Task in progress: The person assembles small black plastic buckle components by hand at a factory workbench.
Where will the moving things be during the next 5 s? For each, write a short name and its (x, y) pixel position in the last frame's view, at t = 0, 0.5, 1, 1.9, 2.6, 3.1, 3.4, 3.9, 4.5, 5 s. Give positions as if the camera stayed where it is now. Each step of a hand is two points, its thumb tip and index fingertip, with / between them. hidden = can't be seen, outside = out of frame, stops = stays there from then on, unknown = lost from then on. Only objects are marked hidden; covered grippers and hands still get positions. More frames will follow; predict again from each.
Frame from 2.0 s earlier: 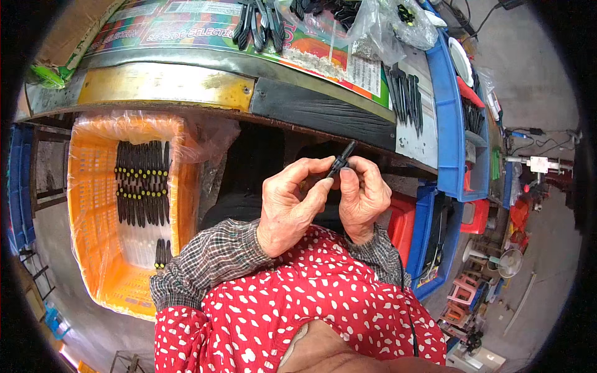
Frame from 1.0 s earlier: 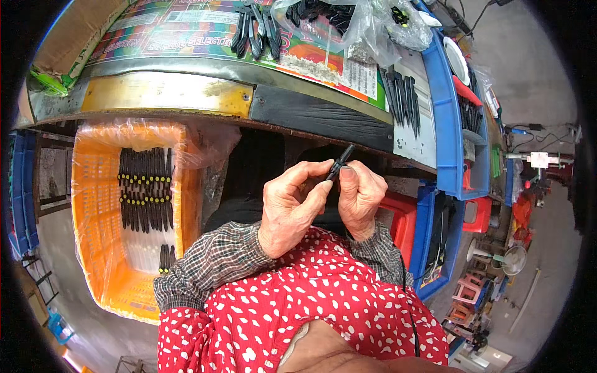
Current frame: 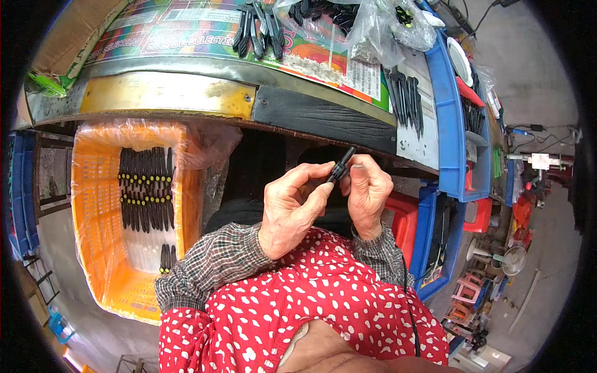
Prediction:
black plastic assembly with yellow dot: (340, 166) (341, 171) (343, 174) (350, 179) (348, 227) (360, 252) (362, 258) (352, 249) (355, 253) (349, 245)
left hand: (329, 188)/(334, 170) (329, 193)/(335, 173) (330, 196)/(335, 175) (337, 207)/(344, 183) (330, 252)/(341, 231) (337, 273)/(349, 254) (339, 278)/(353, 261) (333, 268)/(344, 249) (332, 275)/(345, 257) (328, 267)/(339, 249)
right hand: (346, 167)/(345, 165) (342, 177)/(346, 151) (350, 171)/(360, 141) (345, 185)/(357, 189) (342, 241)/(345, 231) (345, 269)/(361, 254) (348, 271)/(360, 263) (344, 267)/(351, 250) (341, 266)/(354, 259) (348, 258)/(343, 249)

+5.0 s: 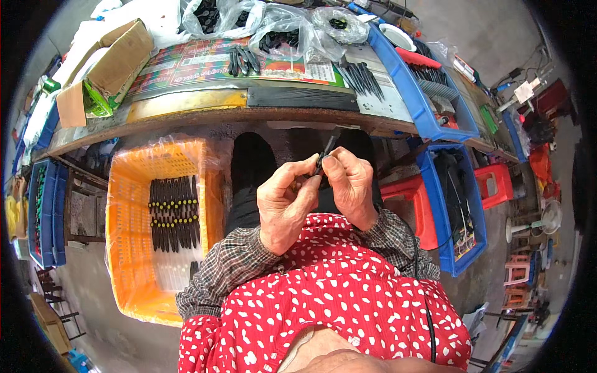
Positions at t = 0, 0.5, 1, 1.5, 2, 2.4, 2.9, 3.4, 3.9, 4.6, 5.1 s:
black plastic assembly with yellow dot: (325, 155) (325, 156) (328, 156) (324, 155) (276, 155) (227, 177) (252, 202) (187, 251) hidden hidden hidden
left hand: (317, 183)/(318, 161) (315, 182)/(318, 162) (318, 182)/(320, 162) (320, 178)/(318, 160) (279, 172)/(275, 160) (251, 188)/(232, 158) (235, 216)/(232, 209) (184, 256)/(181, 255) (192, 277)/(189, 272) stops
right hand: (325, 161)/(325, 166) (316, 171)/(329, 165) (322, 164)/(328, 167) (323, 163)/(328, 167) (289, 176)/(292, 165) (280, 190)/(284, 192) (270, 199)/(271, 196) (276, 201)/(275, 195) (281, 200)/(280, 194) (286, 199)/(284, 193) (298, 191)/(297, 185)

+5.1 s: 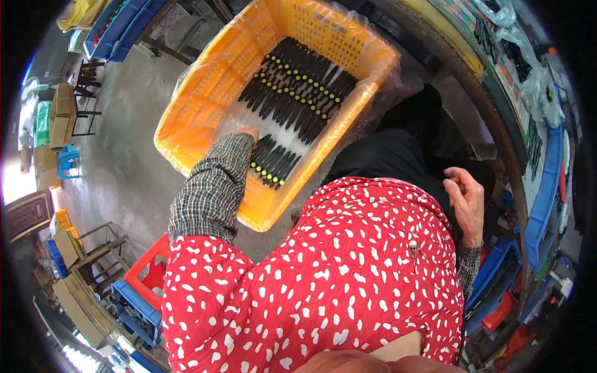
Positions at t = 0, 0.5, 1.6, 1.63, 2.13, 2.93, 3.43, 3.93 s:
left hand: (255, 147)/(250, 141) (247, 149)/(242, 143) (358, 122)/(354, 121) (360, 120)/(356, 119) (368, 128)/(363, 128) (408, 119)/(405, 111) (452, 117)/(452, 105) (478, 31)/(469, 17)
right hand: (448, 182)/(448, 175) (479, 191)/(478, 188) (461, 192)/(460, 194) (459, 191)/(458, 193) (452, 199)/(451, 200) (467, 202)/(471, 198) (520, 203)/(523, 198) (555, 198)/(553, 191)

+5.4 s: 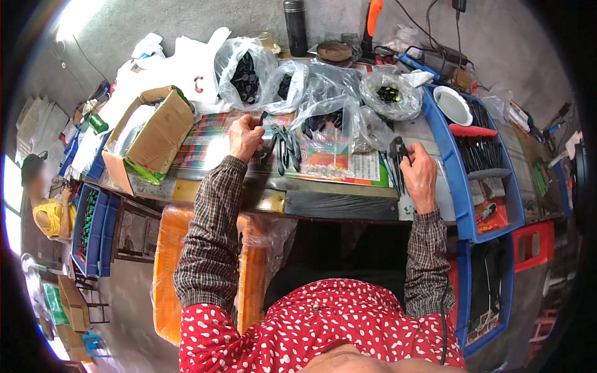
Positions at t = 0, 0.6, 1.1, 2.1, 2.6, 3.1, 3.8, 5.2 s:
slim black plastic leg with metal tip: (261, 120) hidden hidden (272, 92) (274, 93) (272, 91) hidden hidden
black plastic leg with wide head: (400, 151) (399, 145) (394, 146) (392, 146) (390, 147) (390, 147) (394, 152) (389, 142)
left hand: (262, 128)/(262, 126) (279, 93)/(279, 92) (277, 91)/(278, 91) (281, 95)/(272, 96) (283, 96)/(273, 98) (281, 93)/(274, 97) (278, 94)/(269, 98) (263, 81)/(255, 82)
right hand: (408, 158)/(412, 152) (394, 153)/(396, 151) (391, 155)/(393, 150) stops

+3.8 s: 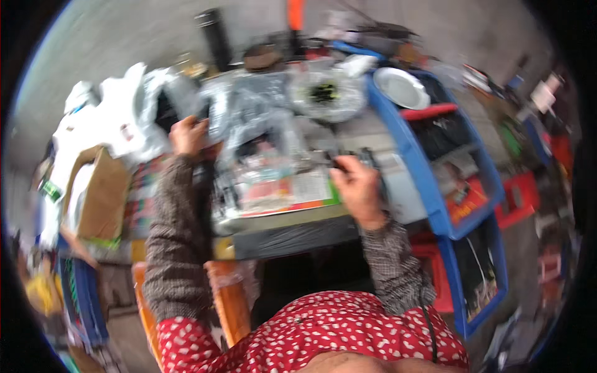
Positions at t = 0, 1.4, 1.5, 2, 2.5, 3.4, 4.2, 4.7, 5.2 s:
slim black plastic leg with metal tip: hidden hidden hidden hidden (203, 139) (239, 163) (244, 178) (249, 183) (245, 184)
black plastic leg with wide head: (335, 164) (325, 157) (327, 155) (359, 173) (465, 242) (445, 259) (408, 267) hidden hidden
left hand: (202, 122)/(194, 129) (185, 111)/(179, 112) (183, 111)/(177, 112) (184, 121)/(186, 124) (209, 143)/(212, 146) (242, 166)/(243, 174) (250, 181)/(249, 186) (255, 185)/(258, 194) (252, 185)/(253, 190)
right hand: (332, 172)/(334, 162) (328, 172)/(336, 163) (327, 170)/(334, 161) (358, 189)/(370, 185) (460, 246)/(465, 244) (447, 261)/(452, 263) (414, 266)/(417, 262) (421, 263)/(417, 262) (431, 260)/(427, 255)

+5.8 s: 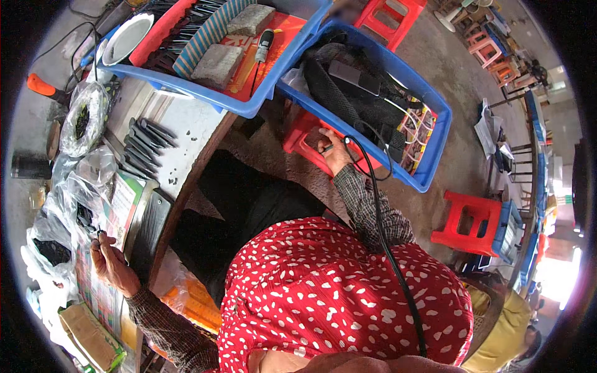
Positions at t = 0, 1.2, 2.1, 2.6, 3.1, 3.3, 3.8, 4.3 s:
slim black plastic leg with metal tip: (97, 242) (97, 258) (118, 262) (112, 259) (147, 273) (153, 266) (161, 258) (163, 266)
black plastic leg with wide head: (326, 148) (291, 164) hidden hidden (237, 179) (184, 202) (170, 236) (150, 225)
left hand: (100, 237)/(107, 240) (102, 252)/(108, 253) (122, 260)/(127, 265) (116, 259)/(124, 267) (151, 275)/(155, 274) (158, 268)/(164, 267) (167, 258)/(170, 256) (169, 263)/(165, 261)
right hand: (331, 130)/(327, 128) (287, 164)/(292, 168) (430, 347)/(396, 353) (556, 231)/(548, 249) (234, 210)/(224, 203) (181, 221)/(168, 216) (162, 248)/(160, 244) (153, 238)/(146, 225)

